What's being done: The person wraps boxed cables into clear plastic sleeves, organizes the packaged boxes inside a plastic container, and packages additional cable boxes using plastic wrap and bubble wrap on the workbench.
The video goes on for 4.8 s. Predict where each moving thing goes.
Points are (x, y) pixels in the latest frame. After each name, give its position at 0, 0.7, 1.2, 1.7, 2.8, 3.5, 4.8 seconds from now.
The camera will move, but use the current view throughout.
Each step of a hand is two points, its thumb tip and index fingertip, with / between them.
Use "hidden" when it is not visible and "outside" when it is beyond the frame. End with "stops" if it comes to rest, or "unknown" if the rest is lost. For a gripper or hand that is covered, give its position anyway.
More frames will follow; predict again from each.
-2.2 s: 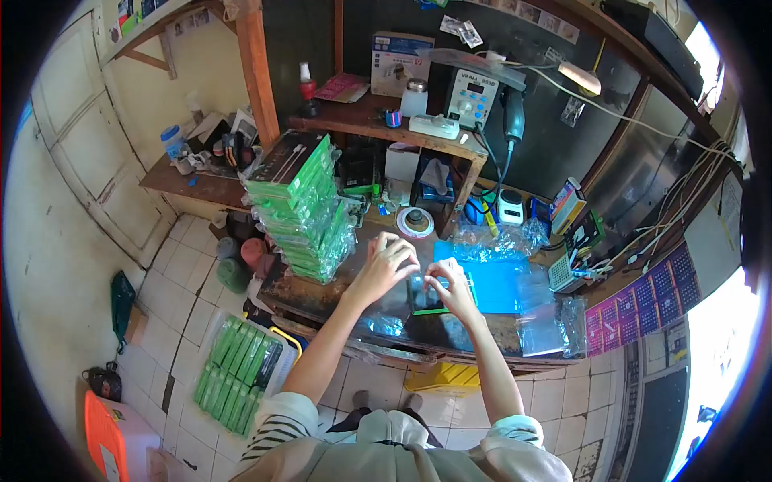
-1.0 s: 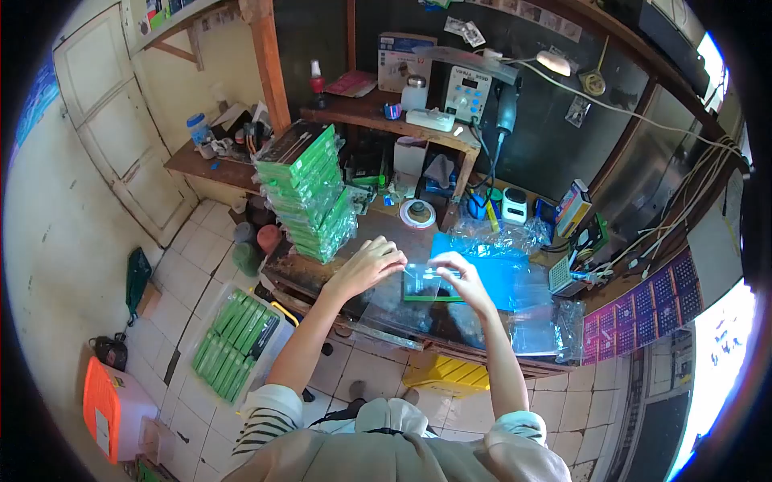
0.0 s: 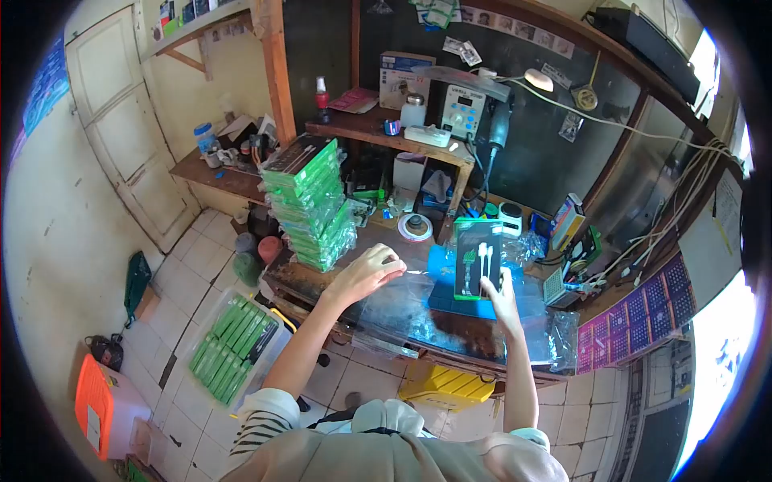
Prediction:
black and green cable box: (478, 259) (477, 234) (460, 250) (459, 251) (447, 250) (438, 239) (435, 242)
left hand: (401, 276)/(400, 270) (413, 279)/(416, 271) (408, 272)/(410, 264) (397, 276)/(402, 272) (404, 272)/(400, 264) (408, 267)/(397, 242) (407, 271)/(396, 235)
right hand: (482, 280)/(488, 269) (448, 259)/(456, 245) (440, 278)/(448, 267) (447, 283)/(449, 271) (439, 282)/(445, 270) (434, 286)/(453, 250) (456, 270)/(458, 264)

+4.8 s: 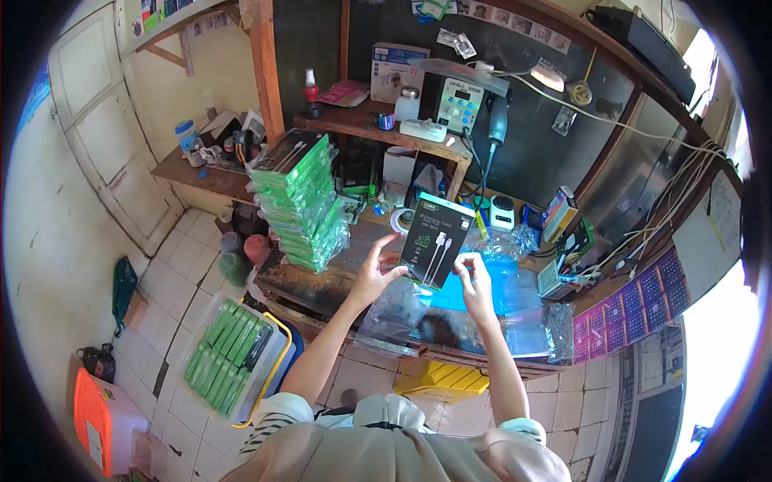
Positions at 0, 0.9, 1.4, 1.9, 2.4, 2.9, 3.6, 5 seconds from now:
black and green cable box: (435, 241) (430, 240) (428, 255) (428, 260) (429, 265) (423, 276) (414, 290) (424, 291)
clear plastic sleeve: (404, 308) (411, 312) (411, 314) (410, 308) (413, 306) (417, 307) (411, 301) (434, 251)
left hand: (407, 271)/(395, 234) (410, 279)/(398, 227) (405, 278)/(398, 208) (409, 278)/(409, 217) (412, 269)/(410, 225) (413, 252)/(408, 243) (412, 259)/(414, 261) (413, 244)/(417, 253)
right hand: (457, 269)/(459, 263) (444, 280)/(458, 251) (442, 292)/(469, 229) (440, 289)/(462, 229) (444, 280)/(469, 230) (448, 256)/(452, 248) (447, 251)/(454, 234) (450, 256)/(449, 265)

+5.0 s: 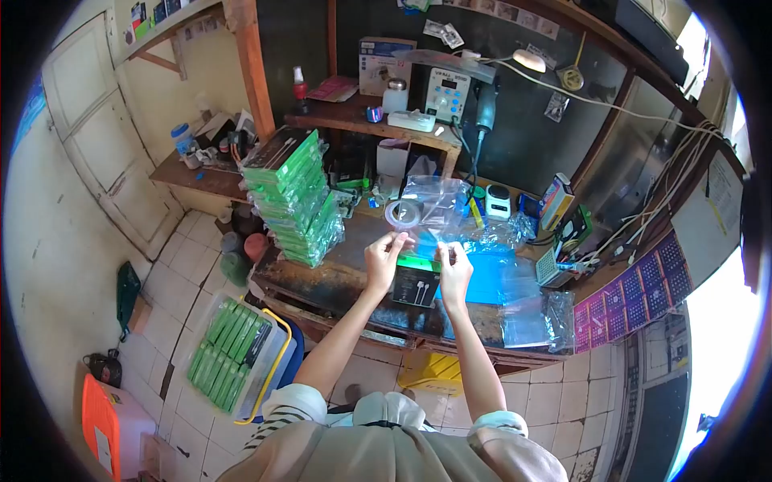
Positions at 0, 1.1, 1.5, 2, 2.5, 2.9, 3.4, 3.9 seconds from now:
black and green cable box: (416, 281) (417, 276) (346, 298) (234, 334) (238, 344) (244, 345) (239, 345) (247, 348)
clear plastic sleeve: (426, 241) (417, 278) (346, 298) (234, 334) (240, 346) (244, 345) (239, 345) (247, 348)
left hand: (404, 234)/(409, 243) (409, 287)/(397, 271) (338, 303)/(325, 296) (255, 375)/(249, 369) (244, 371)/(241, 366) (245, 372)/(242, 371) (245, 369)/(233, 368) (247, 371)/(236, 371)
right hand: (442, 245)/(442, 255) (426, 285)/(433, 266) (367, 312)/(368, 300) (253, 336)/(254, 322) (254, 330)/(243, 321) (258, 326)/(244, 323) (256, 324)/(241, 322) (260, 329)/(250, 328)

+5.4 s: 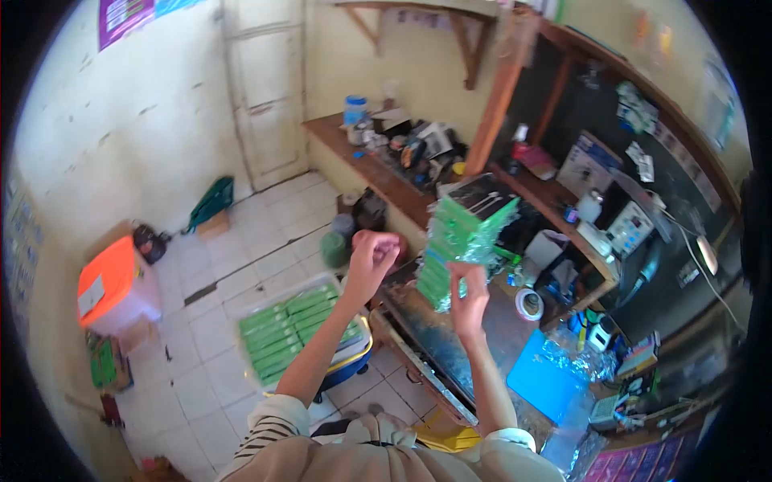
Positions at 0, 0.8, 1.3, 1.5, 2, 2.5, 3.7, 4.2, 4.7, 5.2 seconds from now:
black and green cable box: (478, 200) (506, 205) (519, 335) (511, 385) (507, 374) (502, 370) (518, 380) (528, 378) (529, 378) (535, 380)
crinkled clear plastic wrapper: (475, 202) (500, 198) (525, 330) (521, 384) (550, 384) (530, 378) (525, 380) (534, 372) (531, 370) (502, 331)
left hand: (397, 250)/(392, 241) (488, 237)/(487, 225) (501, 357)/(495, 325) (498, 391)/(507, 366) (502, 363)/(497, 344) (497, 343)/(496, 339) (494, 358)/(499, 356) (533, 364)/(532, 349) (520, 359)/(521, 347) (475, 313)/(470, 300)
right hand: (448, 279)/(445, 270) (521, 241)/(530, 239) (509, 371)/(521, 359) (540, 383)/(541, 375) (585, 395)/(585, 393) (564, 404)/(565, 401) (545, 402)/(547, 398) (562, 404)/(551, 392) (551, 396)/(552, 393) (550, 398)/(549, 397)

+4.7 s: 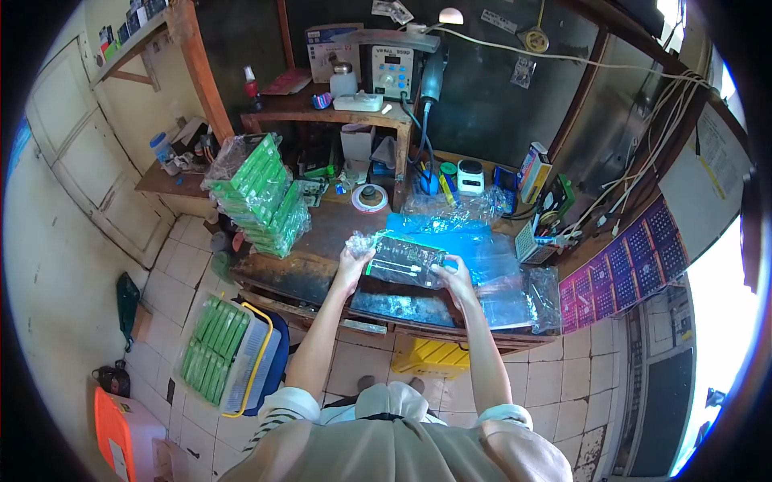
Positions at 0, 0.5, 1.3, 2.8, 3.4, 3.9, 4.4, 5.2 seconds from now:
crinkled clear plastic wrapper: (388, 254) (335, 238) (432, 265) (481, 222) (482, 231) (488, 239) (496, 257) (473, 246)
bunch of crumpled clear plastic wrap: (455, 208) (455, 208) (455, 208) (468, 179) (477, 198) (482, 208) (488, 216) (468, 209)
left hand: (373, 251)/(368, 240) (300, 239)/(291, 232) (430, 280)/(428, 261) (467, 212)/(472, 199) (460, 235)/(469, 218) (463, 229)/(463, 214) (478, 229)/(474, 227) (470, 244)/(465, 237)
right hand: (435, 265)/(437, 261) (441, 267)/(442, 266) (420, 272)/(444, 247) (471, 229)/(482, 208) (480, 237)/(486, 222) (488, 240)/(489, 230) (493, 263)/(487, 245) (480, 236)/(475, 231)

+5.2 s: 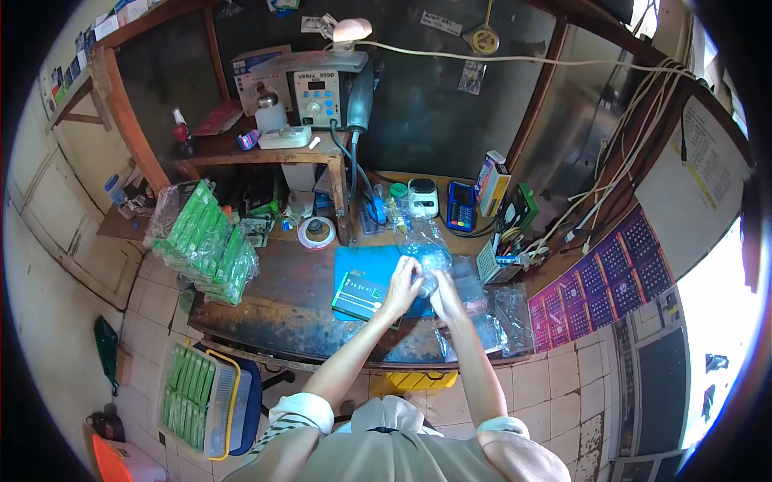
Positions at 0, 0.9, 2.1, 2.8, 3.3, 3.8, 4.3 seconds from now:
crinkled clear plastic wrapper: (427, 278) (421, 250) hidden hidden hidden hidden hidden
bunch of crumpled clear plastic wrap: (419, 237) (404, 220) (397, 197) (409, 187) stops
clear plastic sleeve: hidden hidden (464, 319) (461, 321) (465, 309) (461, 293) (363, 312)
left hand: (423, 278)/(417, 271) (414, 275)/(407, 276) (419, 233)/(404, 210) (448, 342)/(454, 323) (450, 303)/(444, 289) (455, 290)/(444, 280) (334, 286)/(335, 286)
right hand: (434, 267)/(428, 261) (432, 257)/(435, 245) (454, 262)/(453, 243) (458, 337)/(464, 334) (479, 305)/(487, 304) (460, 264)/(468, 266) (387, 286)/(383, 274)

